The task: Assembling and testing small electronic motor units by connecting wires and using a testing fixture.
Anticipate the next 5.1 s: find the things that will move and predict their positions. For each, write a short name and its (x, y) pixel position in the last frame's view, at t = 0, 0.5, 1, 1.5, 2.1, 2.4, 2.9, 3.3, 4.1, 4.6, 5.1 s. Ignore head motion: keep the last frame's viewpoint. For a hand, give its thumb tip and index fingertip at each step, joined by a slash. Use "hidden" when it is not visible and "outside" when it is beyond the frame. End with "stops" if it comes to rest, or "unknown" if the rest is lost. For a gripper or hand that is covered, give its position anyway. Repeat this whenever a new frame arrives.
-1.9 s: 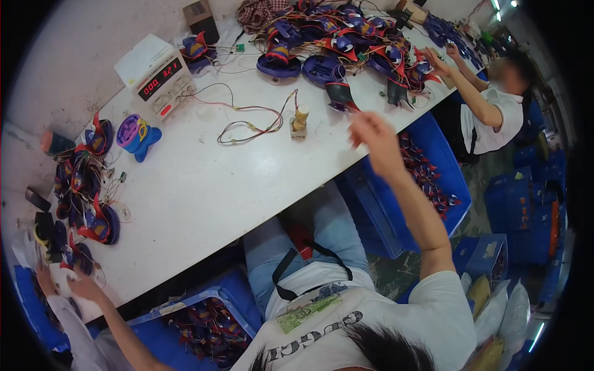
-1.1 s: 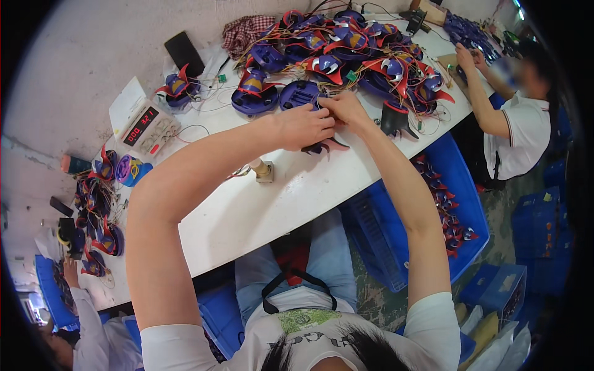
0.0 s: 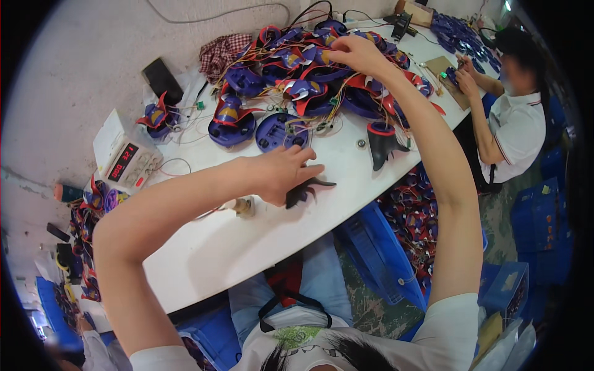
wooden-handled test fixture: (243, 206) (243, 206) (243, 206) (243, 206) (243, 206) (243, 206) (243, 206) (249, 196) (199, 245) (197, 244) (191, 256)
purple toy head with red and black collar: (303, 188) (315, 174) stops
purple toy head with red and black collar: hidden (312, 50) (356, 42) hidden (155, 295) (133, 247) (139, 259) stops
round purple toy base: hidden hidden hidden (226, 203) (208, 231) (203, 240) (197, 244) (216, 222) (208, 237) (202, 248) (201, 250)
small circuit boards with colored wires: hidden hidden hidden (345, 345) (190, 334) (183, 318) (174, 297) (169, 283) (169, 283) (169, 283) (175, 280)
left hand: (297, 174)/(314, 160) (325, 79)/(323, 74) (303, 7)/outside (196, 241)/(195, 237) (194, 268)/(190, 259) (160, 306)/(155, 301) (175, 271)/(163, 259) (191, 234)/(187, 227) (193, 245)/(190, 239) (187, 252)/(182, 242) (175, 277)/(172, 273)
right hand: (333, 52)/(336, 52) (316, 58)/(317, 39) outside unknown

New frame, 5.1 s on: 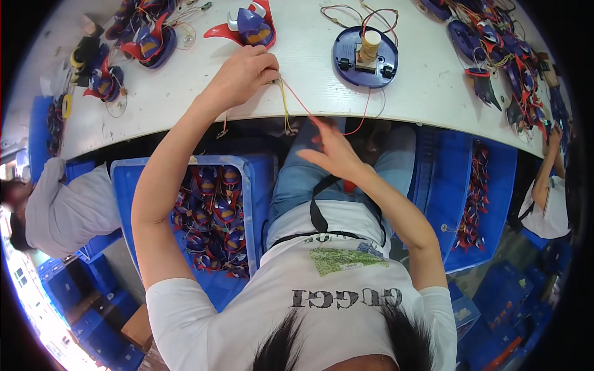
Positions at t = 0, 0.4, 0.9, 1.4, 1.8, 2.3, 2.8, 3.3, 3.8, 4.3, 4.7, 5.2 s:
small circuit boards with colored wires: (277, 78) (281, 71) (278, 67) (283, 65) (283, 63) (285, 62) (286, 62) (285, 62) (285, 62) (284, 62) (279, 70) (279, 70)
left hand: (275, 75)/(272, 71) (279, 68)/(271, 68) (260, 145)/(252, 137) (263, 132)/(267, 124) (275, 129)/(282, 123) (281, 128)/(287, 122) (284, 126)/(290, 120) (283, 126)/(288, 120) (282, 126)/(287, 121) (284, 125)/(289, 120) (306, 109)/(292, 75) (368, 92)/(348, 28)
right hand: (303, 149)/(307, 125) (287, 145)/(289, 145) (291, 146)/(288, 148) (293, 144)/(284, 147) (293, 142)/(289, 138) (295, 141)/(295, 133) (298, 138)/(298, 131) (298, 138)/(296, 132) (297, 139)/(296, 133) (297, 140)/(295, 132) (317, 177)/(317, 144) (354, 56)/(362, 41)

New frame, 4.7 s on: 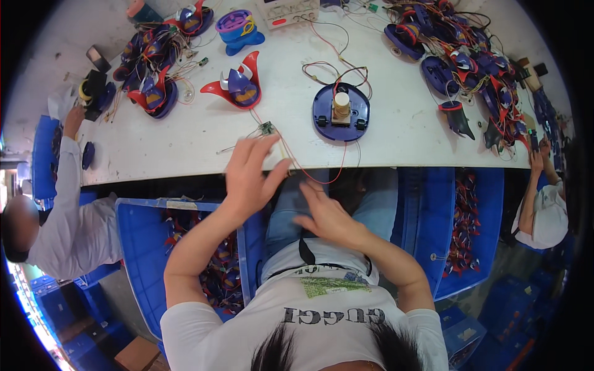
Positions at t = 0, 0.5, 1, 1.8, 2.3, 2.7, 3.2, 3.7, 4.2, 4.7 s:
wooden-handled test fixture: (341, 109) (343, 105) (401, 96) stops
purple toy head with red and black collar: (239, 87) (239, 87) (239, 87) (256, 88) (330, 106) (165, 116) (116, 127) (113, 122) stops
round purple toy base: (341, 112) (342, 108) (341, 112) (341, 112) (344, 118) (173, 135) (114, 135) (111, 131) stops
small circuit boards with colored wires: (267, 129) (267, 129) (267, 129) (295, 121) hidden hidden hidden hidden hidden hidden
left hand: (290, 164)/(276, 134) (346, 142)/(327, 83) (271, 134)/(248, 116) (261, 100)/(260, 86) (334, 128)/(320, 101) (171, 139)/(168, 115) (117, 132)/(113, 138) (190, 103)/(188, 86) (406, 14)/(401, 7) (421, 6)/outside
right hand: (303, 222)/(302, 193) (331, 112)/(338, 97) (399, 87)/(404, 87) (296, 132)/(297, 123) (356, 101)/(359, 85) (253, 127)/(248, 104) (370, 172)/(366, 165) (483, 135)/(477, 133) (472, 72)/(470, 72) (474, 13)/(476, 19)

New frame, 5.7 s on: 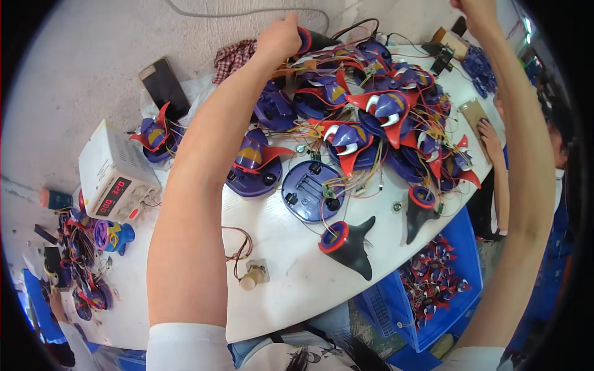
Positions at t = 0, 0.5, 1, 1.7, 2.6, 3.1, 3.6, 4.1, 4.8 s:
wooden-handled test fixture: (253, 275) (253, 275) (253, 275) (253, 275) (240, 280) (218, 322) (219, 315) stops
purple toy head with red and black collar: (314, 41) outside hidden (152, 294) (168, 310) stops
round purple toy base: hidden hidden hidden (231, 330) (215, 321) (227, 302) stops
left hand: (291, 35)/(291, 29) outside unknown

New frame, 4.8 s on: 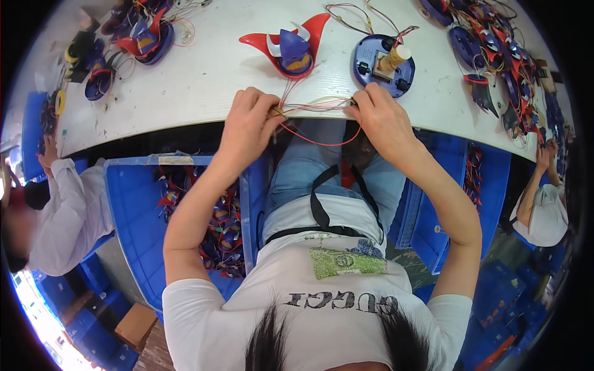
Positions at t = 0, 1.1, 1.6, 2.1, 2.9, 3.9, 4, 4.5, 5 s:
small circuit boards with colored wires: (311, 106) (310, 93) (309, 92) (309, 94) (303, 101) (296, 100) (297, 99) (300, 99) (289, 99)
left hand: (278, 116)/(278, 100) (277, 105)/(279, 96) (279, 103)/(280, 93) (280, 102)/(281, 93) (282, 106)/(285, 98) (294, 154)/(287, 136) (301, 162)/(295, 152) (312, 161)/(317, 154) (328, 148)/(334, 139)
right hand: (359, 105)/(357, 96) (350, 101)/(350, 98) (352, 99)/(347, 100) (352, 107)/(349, 93) (288, 141)/(286, 136) (311, 161)/(305, 150) (313, 162)/(308, 149) (350, 134)/(352, 119) (355, 119)/(351, 107)

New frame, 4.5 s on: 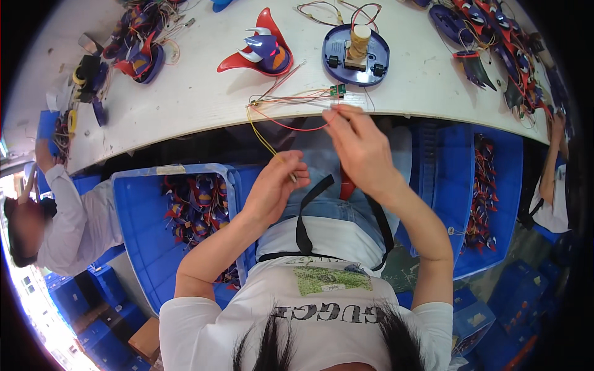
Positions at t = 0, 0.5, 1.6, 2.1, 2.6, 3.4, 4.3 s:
wooden-handled test fixture: (357, 47) (357, 47) (357, 47) (357, 47) (357, 47) (357, 47) (413, 31)
small circuit boards with colored wires: (277, 100) (263, 101) (253, 110) (254, 112) (252, 112) (259, 115) (259, 115)
left hand: (297, 162)/(304, 156) (309, 146)/(317, 137) (284, 136)/(299, 138) (281, 141)/(289, 144) (282, 142)/(286, 147) (270, 168)/(271, 162) (368, 89)/(342, 35)
right hand: (330, 129)/(328, 113) (334, 113)/(330, 102) (306, 161)/(301, 148) (300, 159)/(294, 148) (303, 157)/(300, 147) (325, 159)/(324, 146) (408, 26)/(410, 26)

